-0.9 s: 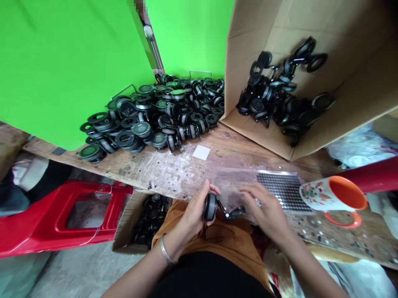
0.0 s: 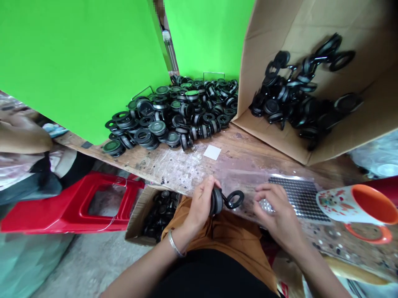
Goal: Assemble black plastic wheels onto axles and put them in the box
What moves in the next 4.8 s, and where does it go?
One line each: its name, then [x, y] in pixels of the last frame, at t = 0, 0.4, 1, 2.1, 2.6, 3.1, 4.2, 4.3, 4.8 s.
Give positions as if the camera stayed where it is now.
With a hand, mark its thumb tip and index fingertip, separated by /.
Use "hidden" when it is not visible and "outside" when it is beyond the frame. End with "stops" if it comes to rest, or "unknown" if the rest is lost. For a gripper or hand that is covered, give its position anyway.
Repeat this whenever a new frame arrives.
black plastic wheel with hinged ring: [217, 202] [219, 204] [210, 201] [238, 225] [217, 201] [210, 199] [213, 201] [215, 202] [214, 198]
left hand: [212, 177]/[220, 190] [215, 181]/[222, 194] [208, 177]/[215, 189] [240, 205]/[236, 215] [207, 172]/[220, 194] [204, 172]/[210, 189] [210, 175]/[214, 192] [211, 175]/[215, 193] [210, 172]/[213, 189]
right hand: [257, 201]/[256, 204] [236, 204]/[234, 206] [232, 206]/[223, 198] [261, 189]/[259, 197] [276, 193]/[274, 197] [261, 200]/[261, 204] [229, 228]/[218, 211] [240, 226]/[231, 213] [274, 204]/[272, 208]

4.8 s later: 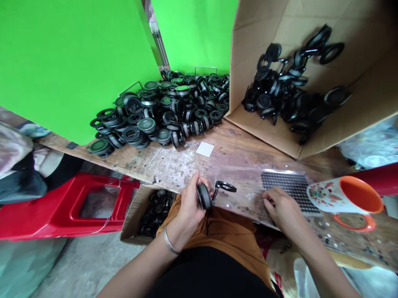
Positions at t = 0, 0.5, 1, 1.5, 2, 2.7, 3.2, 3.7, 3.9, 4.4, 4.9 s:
black plastic wheel with hinged ring: [205, 196] [208, 202] [211, 207] [205, 203] [203, 206] [190, 185] [182, 184] [185, 188] [185, 188] [184, 192] [182, 193]
left hand: [201, 169]/[205, 187] [203, 175]/[209, 192] [206, 179]/[213, 196] [202, 177]/[206, 191] [201, 179]/[205, 196] [202, 195]/[198, 170] [193, 184]/[189, 182] [199, 193]/[191, 186] [199, 193]/[191, 186] [198, 198]/[189, 189] [195, 197]/[187, 189]
right hand: [266, 199]/[264, 203] [242, 201]/[242, 204] [227, 198]/[226, 199] [227, 207]/[218, 194] [231, 209]/[222, 204] [205, 172]/[199, 174] [206, 184]/[196, 179] [209, 190]/[199, 188] [209, 191]/[199, 188] [209, 192]/[197, 189] [205, 191]/[197, 189]

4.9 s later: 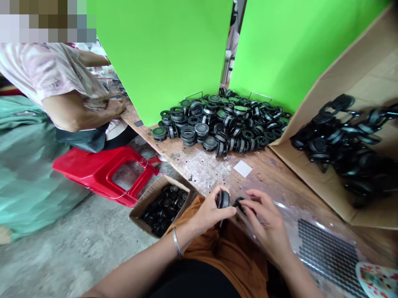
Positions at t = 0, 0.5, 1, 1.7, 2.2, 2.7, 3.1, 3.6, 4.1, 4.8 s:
black plastic wheel with hinged ring: [224, 199] [225, 198] [221, 192] [212, 183] hidden hidden hidden hidden hidden hidden
black plastic wheel with hinged ring: hidden hidden hidden hidden hidden [317, 165] [255, 207] [252, 217] [241, 207] [241, 212]
left hand: [238, 210]/[229, 198] [237, 212]/[233, 189] [228, 199]/[229, 186] [217, 191]/[210, 176] unknown
right hand: [249, 208]/[241, 203] [247, 189]/[236, 191] [227, 184]/[226, 183] [238, 178]/[237, 163] [313, 165]/[319, 164] [323, 161]/[316, 163] [283, 226]/[273, 224] [309, 235]/[303, 237] [305, 235]/[302, 237] [252, 226]/[250, 229]

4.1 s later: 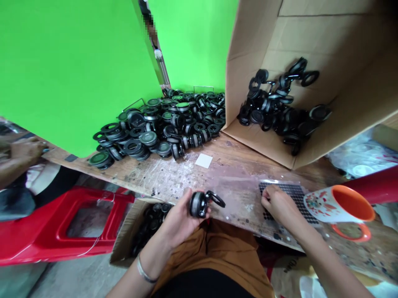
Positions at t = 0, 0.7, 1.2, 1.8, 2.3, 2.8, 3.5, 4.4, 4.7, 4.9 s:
black plastic wheel with hinged ring: [200, 204] [201, 209] [199, 211] [210, 206] [205, 206] [210, 214] [204, 214] [212, 217] stops
left hand: [192, 188]/[204, 193] [200, 193]/[203, 192] [199, 195]/[202, 194] [208, 191]/[207, 192] [204, 190]/[205, 195] [212, 199]/[213, 203] unknown
right hand: [267, 198]/[265, 200] [214, 217]/[212, 221] [213, 217]/[210, 220] [247, 205]/[242, 201] [264, 194]/[264, 198] [230, 204]/[229, 206] [219, 214]/[211, 205] [265, 192]/[264, 194] stops

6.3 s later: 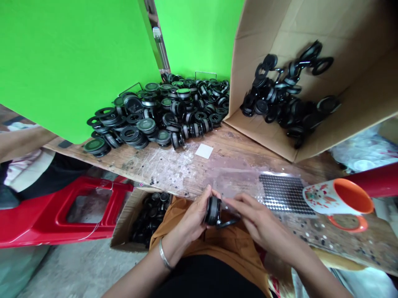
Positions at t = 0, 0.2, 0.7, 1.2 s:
black plastic wheel with hinged ring: [213, 210] [209, 205] [207, 204] [204, 203]
left hand: [211, 186]/[218, 199] [207, 182]/[217, 196] [202, 181]/[214, 194] [193, 180]/[206, 192]
right hand: [246, 210]/[226, 200] [268, 188]/[264, 189] [266, 186]/[267, 189] [220, 208]/[216, 211]

